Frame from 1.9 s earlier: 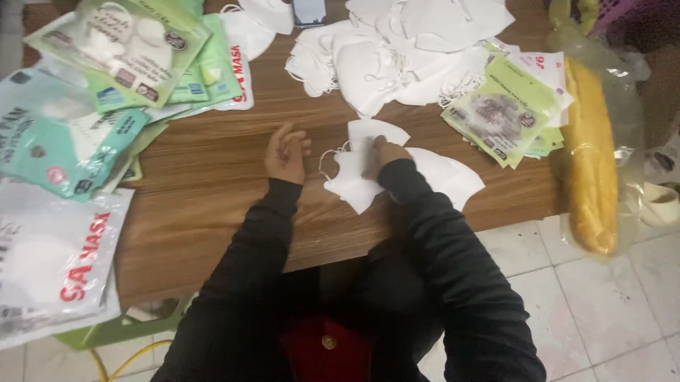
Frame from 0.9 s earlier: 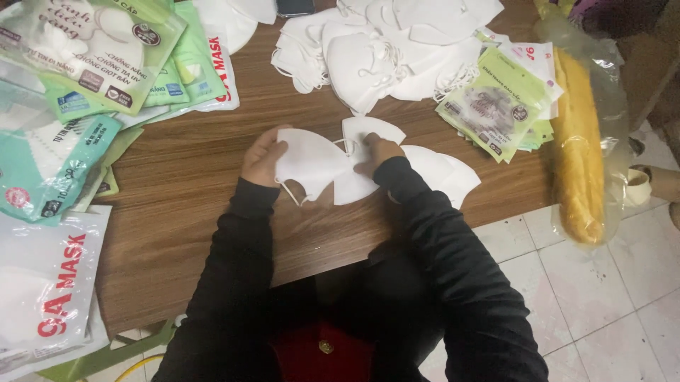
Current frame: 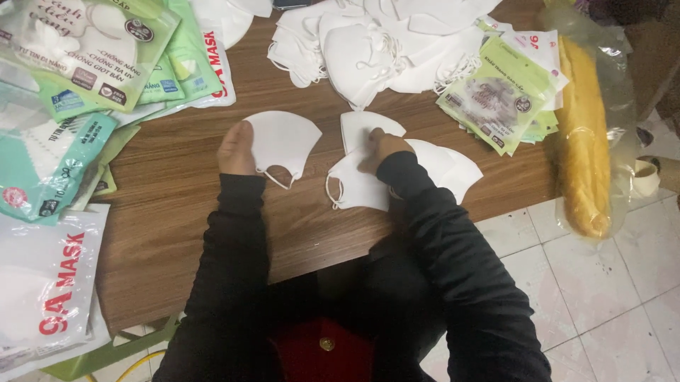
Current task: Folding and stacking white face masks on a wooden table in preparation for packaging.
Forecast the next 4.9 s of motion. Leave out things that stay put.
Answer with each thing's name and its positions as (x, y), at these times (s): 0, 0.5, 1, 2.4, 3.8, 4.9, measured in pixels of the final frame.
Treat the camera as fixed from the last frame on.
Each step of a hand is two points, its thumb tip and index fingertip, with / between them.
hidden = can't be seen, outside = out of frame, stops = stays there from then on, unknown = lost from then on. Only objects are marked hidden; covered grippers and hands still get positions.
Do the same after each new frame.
stack of folded white face masks: (282, 142) (302, 159) (330, 186) (303, 157) (300, 157) (319, 177)
white face mask: (358, 180) (338, 182) (332, 187) hidden hidden hidden
white face mask: (368, 129) (368, 129) (368, 129) (361, 150) hidden hidden
white face mask: hidden hidden hidden hidden (361, 170) (327, 176)
left hand: (244, 123)/(245, 120) (291, 142)/(293, 138) (312, 158)/(320, 154) (273, 133)/(275, 129) (270, 134)/(272, 130) (296, 149)/(301, 144)
right hand: (363, 164)/(372, 138) (344, 168)/(343, 160) (331, 169)/(337, 159) (370, 136)/(371, 126) (364, 155)/(363, 141) (326, 160)/(330, 151)

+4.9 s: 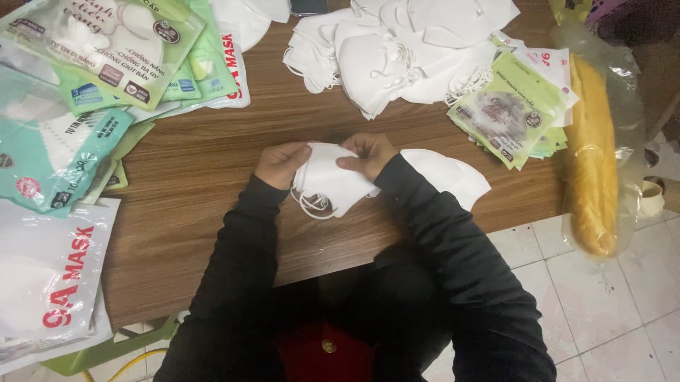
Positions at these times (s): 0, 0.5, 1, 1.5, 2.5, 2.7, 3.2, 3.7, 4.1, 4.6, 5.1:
stack of folded white face masks: (327, 178) (332, 178) (307, 157) (309, 157) (331, 169) (323, 156) (323, 159) (322, 159) (321, 158) (319, 160) (332, 172)
white face mask: hidden hidden (370, 163) (364, 147) (334, 169) hidden hidden hidden hidden hidden hidden
white face mask: hidden hidden hidden hidden hidden (430, 171) (422, 172) (392, 167) (387, 166) (369, 160) (337, 172)
left hand: (306, 149)/(311, 145) (313, 154)/(315, 149) (276, 133)/(279, 126) (292, 134)/(293, 130) (311, 148)/(310, 141) (293, 134)/(291, 128) (292, 138)/(292, 130) (292, 136)/(292, 129) (293, 137)/(292, 131) (304, 141)/(303, 135) (310, 147)/(315, 139)
right hand: (337, 162)/(340, 153) (335, 161)/(341, 154) (371, 153)/(379, 136) (372, 128)/(379, 120) (356, 152)/(359, 142) (432, 135)/(444, 124) (420, 161)/(425, 147) (392, 148)/(397, 132) (389, 155)/(391, 143) (377, 141)/(384, 133) (341, 156)/(347, 154)

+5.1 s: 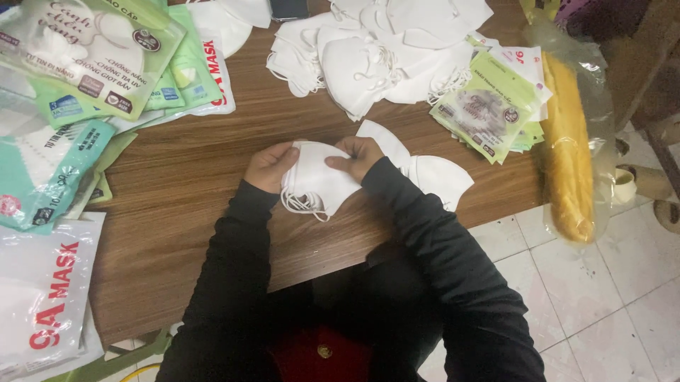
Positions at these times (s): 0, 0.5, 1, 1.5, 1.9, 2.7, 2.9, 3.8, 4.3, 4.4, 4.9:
stack of folded white face masks: (318, 176) (312, 167) (306, 163) (304, 162) (318, 174) (315, 171) (323, 176) (322, 170) (316, 171) (314, 170) (312, 180)
white face mask: (385, 143) (385, 143) (370, 148) (370, 132) (328, 173) hidden hidden hidden hidden hidden hidden
white face mask: hidden hidden hidden hidden (442, 178) (442, 178) (442, 178) (406, 159) (401, 150) (382, 153) (339, 179)
left hand: (295, 152)/(299, 144) (290, 148)/(290, 140) (280, 144)/(279, 138) (280, 143)/(280, 137) (298, 151)/(302, 144) (309, 157)/(300, 132) (311, 163)/(290, 125) (307, 163)/(304, 146) (305, 154)/(306, 145) (302, 151)/(305, 145) (293, 148)/(307, 155)
right hand: (326, 161)/(331, 158) (331, 147)/(333, 144) (381, 147)/(388, 128) (379, 136)/(385, 122) (332, 173)/(333, 157) (316, 171)/(327, 150) (358, 157)/(370, 143) (397, 163)/(420, 136) (411, 134)/(415, 118) (391, 141)/(394, 136) (341, 159)/(343, 155)

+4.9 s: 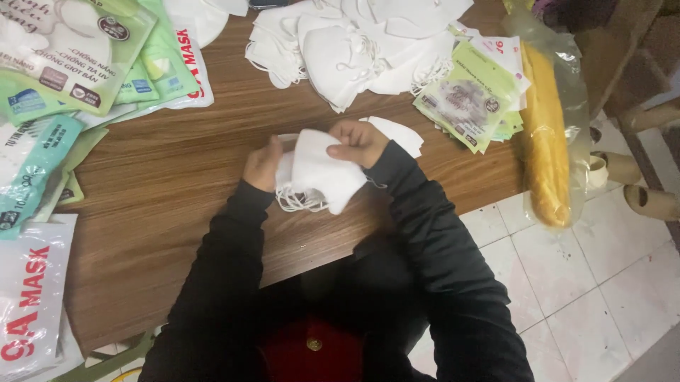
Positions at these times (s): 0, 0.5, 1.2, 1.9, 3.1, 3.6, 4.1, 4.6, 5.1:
stack of folded white face masks: (297, 172) (315, 175) (310, 170) (317, 179) (312, 168) (311, 168) (301, 169) (316, 176) (307, 165)
white face mask: (395, 137) (395, 137) (380, 152) (333, 179) hidden hidden hidden hidden hidden
white face mask: hidden hidden hidden (394, 143) (377, 154) (376, 154) (350, 164) (323, 176) hidden
left hand: (277, 139)/(291, 146) (295, 152)/(300, 153) (290, 149)/(290, 148) (292, 149)/(302, 153) (287, 145)/(289, 144) (286, 145)/(288, 145) (289, 146)/(292, 146) (297, 150)/(302, 149) (280, 143)/(280, 142)
right hand: (328, 149)/(330, 146) (325, 146)/(325, 144) (378, 145)/(387, 130) (325, 160)/(330, 155) (373, 151)/(387, 128) (393, 138)/(393, 133) (358, 133)/(356, 128) (324, 149)/(324, 147) (372, 129)/(371, 122)

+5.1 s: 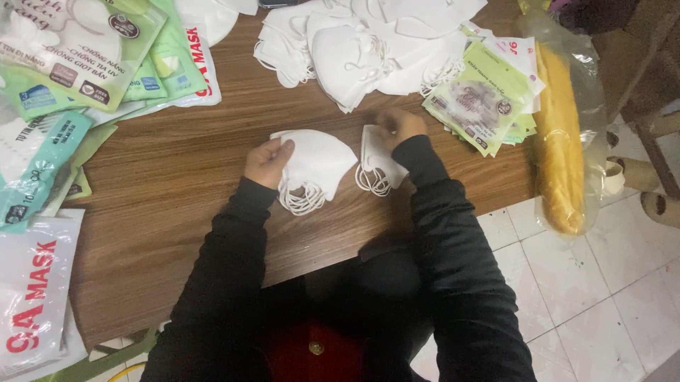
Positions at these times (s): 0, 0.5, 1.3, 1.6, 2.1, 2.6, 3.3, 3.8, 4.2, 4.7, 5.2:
stack of folded white face masks: (314, 164) (311, 162) (311, 162) (303, 166) (306, 167) (302, 165) (321, 177) (311, 162) (310, 162) (309, 162) (303, 169)
white face mask: (380, 155) (381, 153) (384, 147) (354, 165) (356, 185) (351, 186) (330, 178) hidden hidden hidden hidden
white face mask: hidden hidden hidden hidden hidden hidden (392, 145) (377, 154) (378, 155) (380, 153) (348, 166)
left hand: (288, 143)/(288, 141) (283, 141)/(285, 138) (286, 140)/(287, 139) (293, 144)/(292, 141) (296, 145)/(298, 144) (298, 145)/(301, 144) (309, 157)/(311, 152) (284, 141)/(284, 138) (287, 141)/(285, 138) (287, 141)/(286, 139) (301, 145)/(293, 144)
right hand: (380, 130)/(380, 122) (378, 149)/(387, 130) (387, 135)/(394, 123) (343, 160)/(343, 140) (354, 166)/(349, 155) (339, 164)/(340, 157) (319, 160)/(324, 155) (377, 151)/(386, 133) (382, 151)/(390, 127) (395, 132)/(392, 125) (352, 142)/(351, 136)

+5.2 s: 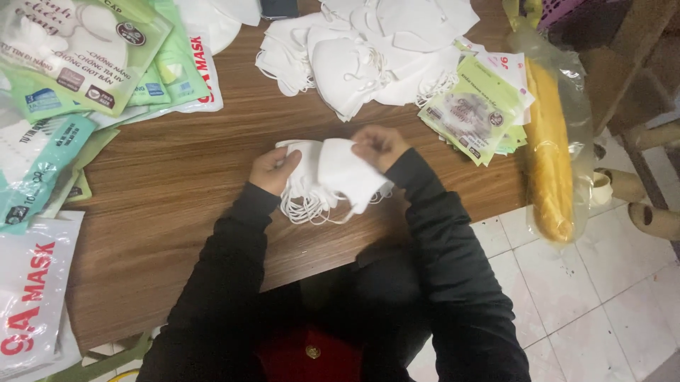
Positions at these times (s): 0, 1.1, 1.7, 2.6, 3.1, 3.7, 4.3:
stack of folded white face masks: (304, 175) (311, 165) (311, 166) (313, 170) (306, 178) (322, 178) (317, 175)
white face mask: hidden (376, 164) (375, 164) (376, 149) (343, 173) (328, 176) hidden
white face mask: hidden hidden hidden hidden (376, 128) (376, 128) (371, 146)
left hand: (303, 152)/(295, 151) (284, 144)/(281, 142) (285, 146)/(284, 143) (292, 148)/(287, 145) (302, 153)/(301, 151) (307, 158)/(305, 153) (298, 153)/(298, 146)
right hand: (353, 149)/(352, 144) (376, 160)/(384, 140) (383, 160)/(384, 140) (392, 137)/(395, 127) (346, 154)/(349, 150) (341, 145)/(339, 146) (372, 150)/(389, 136)

